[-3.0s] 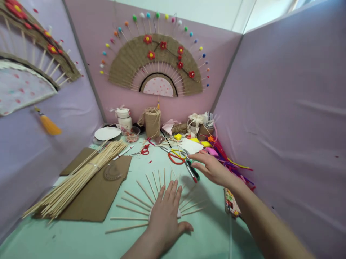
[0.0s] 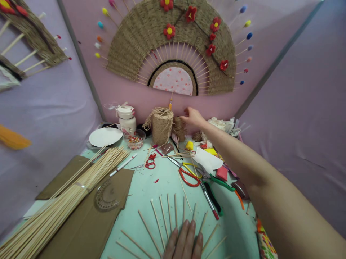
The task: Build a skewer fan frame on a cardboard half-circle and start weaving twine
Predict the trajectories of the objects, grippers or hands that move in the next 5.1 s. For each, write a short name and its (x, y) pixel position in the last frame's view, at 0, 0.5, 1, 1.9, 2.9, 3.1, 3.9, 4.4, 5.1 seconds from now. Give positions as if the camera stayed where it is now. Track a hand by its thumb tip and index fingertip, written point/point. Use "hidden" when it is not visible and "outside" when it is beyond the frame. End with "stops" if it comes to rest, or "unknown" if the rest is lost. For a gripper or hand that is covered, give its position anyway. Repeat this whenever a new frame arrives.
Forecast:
ball of jute twine: (198, 136) (198, 138) (199, 134) outside outside outside outside outside outside
right hand: (182, 117)/(185, 111) (189, 135)/(191, 132) (195, 127)/(196, 123) (321, 122)/(295, 108) outside outside outside outside outside

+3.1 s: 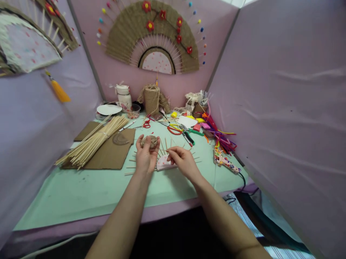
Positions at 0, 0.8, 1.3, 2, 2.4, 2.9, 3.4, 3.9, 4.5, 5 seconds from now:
ball of jute twine: (149, 142) (164, 120) (165, 131) (160, 137) (162, 138) (163, 137) (180, 141) (171, 128) (182, 81) (179, 87)
left hand: (149, 136)/(145, 136) (156, 115)/(155, 115) (159, 127)/(159, 125) (153, 132)/(155, 132) (159, 133)/(159, 132) (158, 129)/(162, 131) (171, 133)/(175, 135) (166, 136)/(168, 133) (154, 138)/(155, 141) (160, 141)/(163, 146)
right hand: (168, 151)/(166, 153) (188, 157)/(185, 154) (175, 155)/(173, 153) (182, 149)/(181, 153) (220, 137)/(215, 140) (243, 131)/(236, 135) (188, 140)/(184, 138) (172, 131)/(171, 122) (183, 89)/(186, 81) (156, 85)/(157, 84)

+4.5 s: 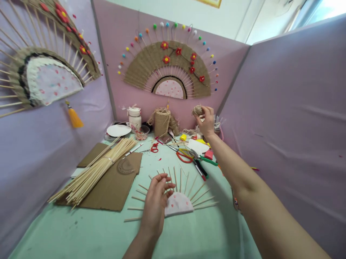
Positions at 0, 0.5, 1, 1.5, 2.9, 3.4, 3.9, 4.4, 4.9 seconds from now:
ball of jute twine: (198, 111) (195, 119) (193, 126) (191, 132) stops
loose length of jute twine: (162, 112) (162, 111) (154, 113) (167, 95) (199, 111) (194, 108) (193, 135) (178, 156) (164, 119)
left hand: (166, 176)/(166, 176) (172, 179)/(174, 183) (172, 180)/(175, 186) (173, 180)/(175, 186) (188, 126)/(186, 126) (165, 106)/(163, 106) (156, 142)/(157, 143) (167, 103)/(170, 102) (148, 9)/(151, 4)
right hand: (196, 115)/(200, 107) (169, 109)/(169, 107) (154, 110)/(152, 108) (169, 71)/(170, 68) (227, 98)/(232, 89) (220, 113)/(224, 107) (232, 118)/(235, 112) (178, 154)/(177, 152) (172, 135)/(173, 136)

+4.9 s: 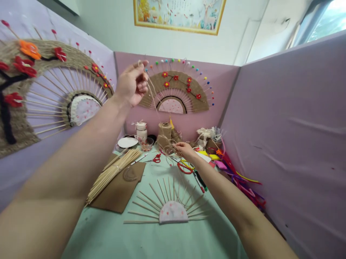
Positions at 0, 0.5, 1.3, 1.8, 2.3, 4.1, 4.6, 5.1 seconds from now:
loose length of jute twine: (162, 133) (154, 114) (155, 161) (166, 161) (162, 161) (167, 178) (160, 188) (141, 211)
left hand: (144, 66)/(146, 64) (75, 47)/(77, 42) (108, 150)/(106, 149) (89, 165)/(92, 163) (82, 164)/(84, 162) unknown
right hand: (171, 147)/(173, 148) (197, 137)/(200, 135) (181, 163)/(183, 168) (224, 155)/(227, 159) (220, 153)/(224, 156) (209, 142)/(211, 147) unknown

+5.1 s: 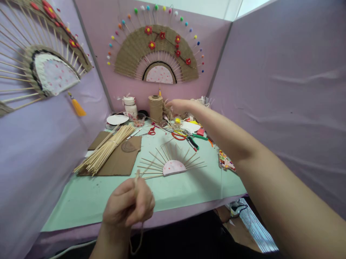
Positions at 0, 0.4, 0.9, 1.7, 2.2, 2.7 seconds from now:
loose length of jute twine: (149, 164) (171, 182) (174, 200) (150, 142) (168, 167) (169, 165)
left hand: (138, 188)/(140, 216) (171, 176)/(177, 188) (163, 160)/(169, 168) (71, 102)/(93, 108) (135, 157)/(140, 151) (135, 156)/(139, 149)
right hand: (170, 114)/(167, 110) (179, 169)/(160, 167) (181, 159)/(175, 151) (181, 156)/(176, 155) (193, 167)/(191, 166) (197, 175)/(198, 177)

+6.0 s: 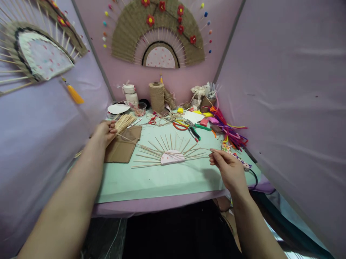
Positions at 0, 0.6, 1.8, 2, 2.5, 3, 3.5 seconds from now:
loose length of jute twine: (165, 152) (172, 152) (143, 147) (145, 147) (145, 160) (169, 169) (168, 164)
right hand: (214, 152)/(212, 150) (188, 159)/(185, 158) (177, 177)/(170, 179) (178, 175)/(171, 176) (183, 160)/(179, 159) (189, 163)/(190, 166) (186, 163)/(183, 165)

